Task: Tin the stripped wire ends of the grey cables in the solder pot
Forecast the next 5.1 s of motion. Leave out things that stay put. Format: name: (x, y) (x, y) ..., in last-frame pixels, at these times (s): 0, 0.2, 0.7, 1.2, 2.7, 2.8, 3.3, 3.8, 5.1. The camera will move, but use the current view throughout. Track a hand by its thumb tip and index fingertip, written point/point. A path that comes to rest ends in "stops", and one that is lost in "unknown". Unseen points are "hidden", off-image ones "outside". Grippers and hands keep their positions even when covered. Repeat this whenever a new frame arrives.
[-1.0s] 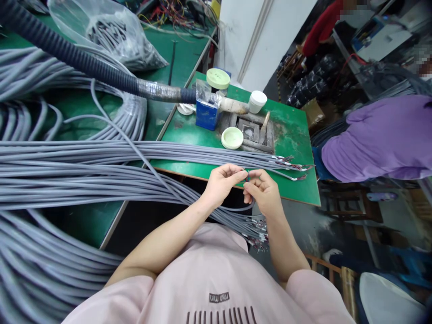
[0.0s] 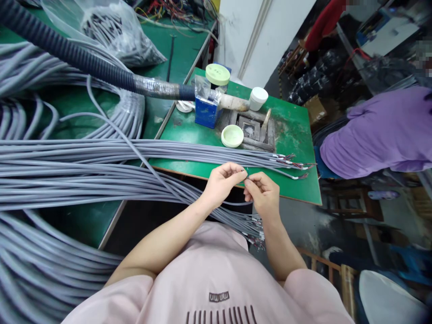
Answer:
grey cable with stripped wire ends: (240, 203) (239, 200) (239, 196) (239, 191) (243, 192) (245, 192) (253, 181) (252, 173) (270, 213)
left hand: (248, 173)/(243, 174) (247, 172)/(243, 174) (246, 172)/(241, 173) (243, 170)/(240, 173) (246, 173)/(244, 175) (249, 176)/(249, 177) (233, 164)/(235, 166) (233, 167)/(235, 168) (236, 171)/(237, 172)
right hand: (245, 179)/(246, 185) (247, 178)/(247, 182) (246, 173)/(245, 176) (245, 169)/(246, 174) (250, 165)/(249, 169) (252, 163)/(252, 168) (264, 133)/(263, 136) (255, 130)/(252, 130) (300, 184)/(297, 179)

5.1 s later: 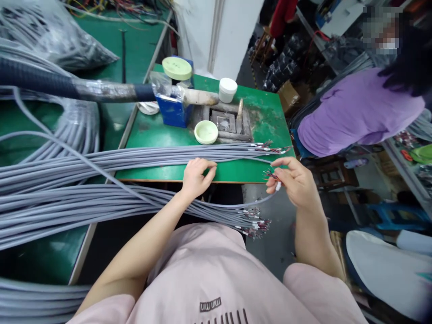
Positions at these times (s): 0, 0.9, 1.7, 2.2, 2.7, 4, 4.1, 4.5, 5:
grey cable with stripped wire ends: (251, 203) (261, 216) hidden hidden hidden hidden hidden hidden hidden
grey cable with stripped wire ends: (258, 159) (258, 159) (249, 171) (224, 228) (220, 227) (228, 203) (228, 203) (221, 190) (227, 183)
left hand: (214, 168)/(216, 169) (213, 169)/(215, 167) (233, 170)/(232, 166) (240, 185)/(240, 185) (216, 170)/(211, 171) (231, 180)/(226, 184) (229, 178)/(224, 181) (216, 169)/(213, 175) (204, 165)/(203, 168)
right hand: (273, 169)/(272, 165) (286, 192)/(282, 183) (277, 164)/(273, 166) (235, 204)/(228, 201) (231, 202)/(224, 201) (234, 179)/(228, 175) (232, 179)/(227, 179) (222, 157)/(225, 166) (206, 132)/(210, 136)

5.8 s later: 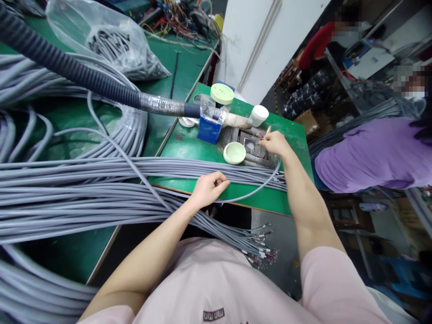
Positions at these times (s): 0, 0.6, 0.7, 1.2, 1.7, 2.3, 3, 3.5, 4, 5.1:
grey cable with stripped wire ends: (252, 193) (251, 191) (251, 191) (252, 190) (252, 193) (247, 225) (243, 235) (250, 226) (245, 224) (245, 234)
left hand: (229, 181)/(226, 185) (228, 181)/(225, 185) (228, 181)/(225, 184) (228, 181)/(226, 185) (228, 181)/(226, 185) (249, 198)/(246, 191) (251, 207)/(254, 205) (260, 211)/(257, 214) (255, 206)/(254, 210) (257, 217)/(258, 220)
right hand: (261, 142)/(263, 147) (256, 145)/(258, 148) (256, 145)/(258, 148) (258, 145)/(260, 149) (258, 145)/(261, 149) (249, 192)/(253, 203) (250, 209)/(245, 221) (259, 198)/(254, 195) (265, 194)/(263, 193) (263, 194)/(263, 199)

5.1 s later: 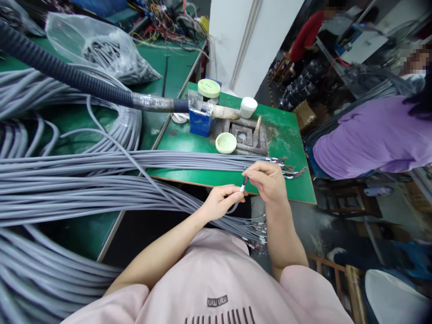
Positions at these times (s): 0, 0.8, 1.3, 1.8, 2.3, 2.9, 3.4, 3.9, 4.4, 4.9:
grey cable with stripped wire ends: (234, 209) (229, 205) (230, 208) (254, 188) (244, 179) (240, 177) (246, 163) (248, 149) (246, 148) (264, 187)
left hand: (245, 194)/(247, 199) (231, 180)/(237, 185) (227, 170)/(233, 170) (249, 207)/(250, 206) (235, 186)/(235, 187) (235, 186)/(231, 188) (235, 185)/(235, 185) (235, 184)/(234, 185) (235, 184)/(234, 186) (250, 207)/(256, 215)
right hand: (246, 170)/(247, 175) (244, 168)/(242, 170) (234, 190)/(225, 188) (272, 125)/(266, 124) (238, 122)/(236, 123) (229, 124)/(227, 128) (256, 106)/(253, 110) (258, 111)/(256, 115) (254, 114)/(253, 118) (264, 154)/(257, 144)

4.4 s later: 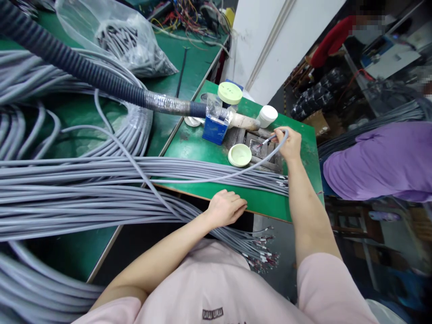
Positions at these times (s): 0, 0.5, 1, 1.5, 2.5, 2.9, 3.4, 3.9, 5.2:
grey cable with stripped wire ends: (261, 163) (288, 228) (248, 222) (249, 233) (256, 241) (237, 257) hidden hidden hidden
grey cable with stripped wire ends: hidden hidden hidden hidden (284, 198) (284, 198) (280, 204) (265, 257) (257, 257)
left hand: (246, 206)/(244, 205) (272, 255)/(273, 258) (258, 217)/(256, 234) (259, 224)/(257, 239) (265, 235)/(268, 229) (248, 198)/(248, 190) (252, 200)/(249, 197) (253, 241)/(247, 242) (267, 225)/(258, 226)
right hand: (276, 128)/(273, 132) (290, 186)/(286, 176) (256, 254)/(243, 255) (255, 257)/(244, 260) (253, 247)/(252, 254) (260, 268)/(261, 279) (247, 231)/(238, 230) (273, 234)/(261, 230) (261, 232)/(253, 221)

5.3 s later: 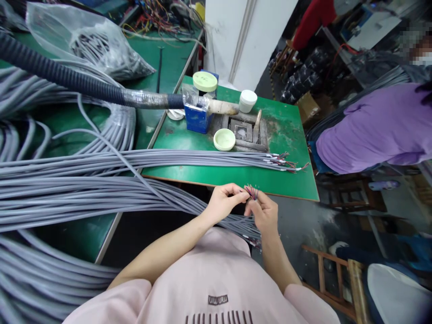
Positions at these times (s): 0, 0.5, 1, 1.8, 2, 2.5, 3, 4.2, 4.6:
grey cable with stripped wire ends: (242, 220) (242, 213) (241, 205) (238, 194) (240, 188) (239, 184) (244, 177) (245, 175) (236, 187)
left hand: (249, 193)/(243, 198) (246, 191)/(243, 197) (249, 192)/(246, 197) (232, 172)/(227, 177) (227, 173)/(224, 177) (228, 175)/(226, 179) (227, 173)/(226, 176) (224, 169)/(224, 174) (225, 169)/(224, 174)
right hand: (247, 199)/(242, 190) (248, 193)/(242, 188) (252, 195)/(250, 193) (248, 151)/(251, 161) (236, 136)/(241, 143) (224, 140)/(229, 144) (244, 126)/(246, 132) (245, 124)/(248, 129) (225, 137)/(230, 142)

